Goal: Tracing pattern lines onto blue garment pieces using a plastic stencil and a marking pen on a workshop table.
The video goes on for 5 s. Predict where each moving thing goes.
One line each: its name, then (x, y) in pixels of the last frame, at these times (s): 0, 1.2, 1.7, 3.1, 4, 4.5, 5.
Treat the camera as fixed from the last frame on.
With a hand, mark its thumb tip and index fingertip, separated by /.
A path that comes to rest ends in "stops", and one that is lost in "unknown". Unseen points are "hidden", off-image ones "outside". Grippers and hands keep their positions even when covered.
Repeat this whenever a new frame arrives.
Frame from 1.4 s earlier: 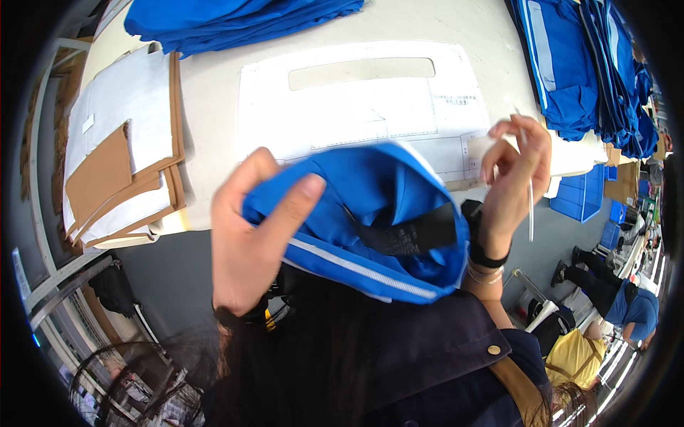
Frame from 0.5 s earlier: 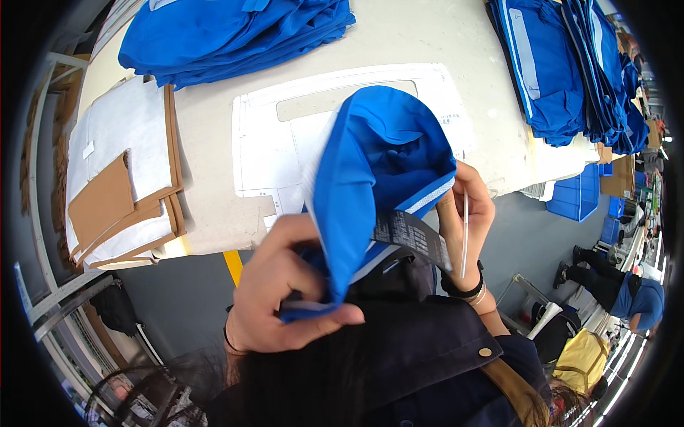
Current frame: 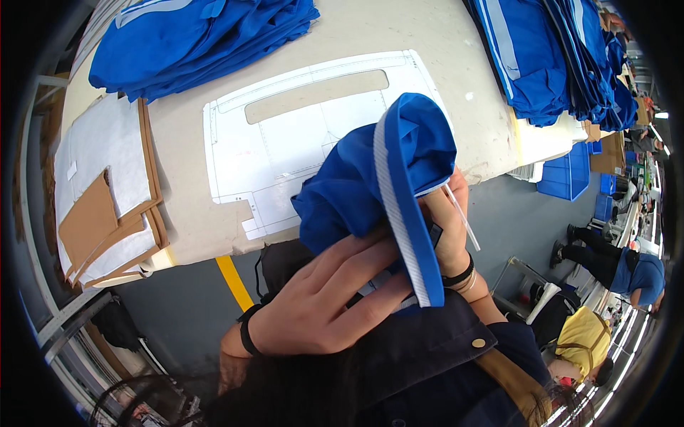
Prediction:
blue garment piece with gray stripes: (379, 187) (404, 186) (337, 175) (526, 47) (492, 59) (475, 71) (483, 82)
blue garment piece with gray stripes: (198, 34) (198, 34) (198, 34) (186, 28) (407, 161) (315, 218) (390, 200)
thin white marking pen: (460, 211) (499, 212) (482, 184) (527, 139) (502, 209) (516, 149) (467, 257)
left hand: (401, 326)/(402, 276) (359, 248)/(344, 200) (199, 206)/(180, 199) (180, 41)/(178, 33) (452, 160)/(432, 124) (348, 260)/(310, 184) (390, 248)/(392, 217)
right hand: (418, 171)/(408, 149) (466, 163)/(450, 136) (483, 129)/(480, 110) (521, 104)/(528, 98) (500, 146)/(507, 125) (504, 132)/(502, 115) (401, 246)/(438, 169)

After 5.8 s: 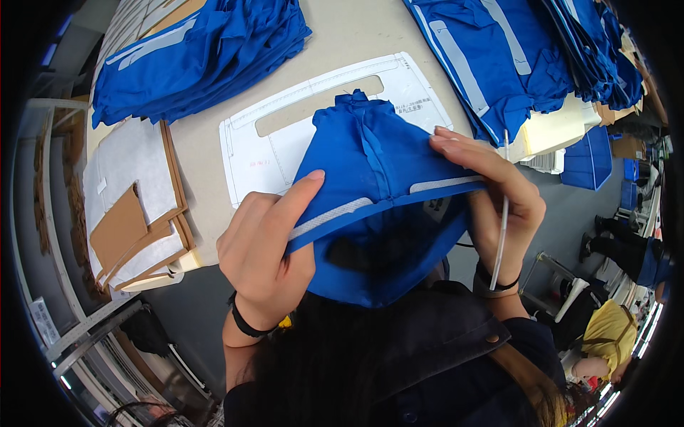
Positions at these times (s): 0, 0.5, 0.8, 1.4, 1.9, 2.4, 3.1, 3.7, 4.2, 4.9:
blue garment piece with gray stripes: (379, 197) (366, 235) (357, 262) (364, 245) (360, 242) (361, 228) (357, 211) stops
thin white marking pen: (503, 211) (477, 215) (449, 231) (440, 230) (430, 223) (425, 199) (411, 202) (416, 194) (429, 189) (430, 188)
left hand: (301, 221)/(318, 175) (310, 232)/(320, 221) (324, 256)/(320, 229) (325, 219)/(325, 219) (324, 218)/(321, 220) (330, 213)/(319, 210) (358, 216)/(350, 199) (351, 207)/(351, 189) (356, 206)/(360, 191) (359, 208)/(371, 186)
right hand: (467, 189)/(443, 151) (422, 196)/(410, 174) (399, 222)/(390, 203) (380, 209)/(390, 200) (371, 208)/(381, 197) (372, 195)/(381, 188) (368, 182)/(377, 177) (381, 180)/(383, 170) (391, 180)/(391, 168) (389, 175)/(392, 166)

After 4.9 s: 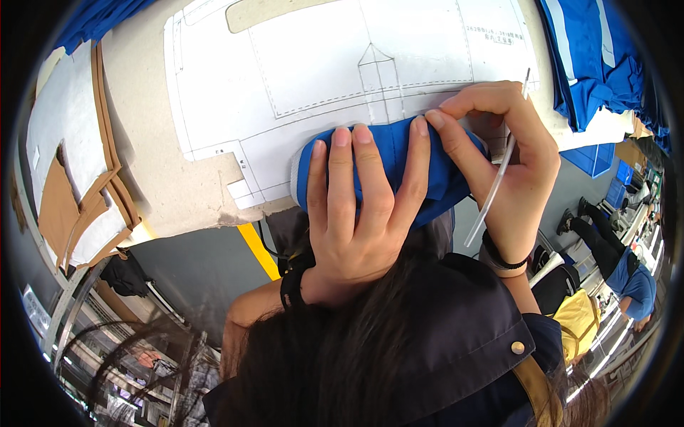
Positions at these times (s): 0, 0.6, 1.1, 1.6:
thin white marking pen: (504, 162) (491, 115) (497, 148) (486, 142)
right hand: (443, 121)/(456, 111) (631, 155)/(476, 77) (403, 70)/(426, 122) (394, 74)/(413, 117)

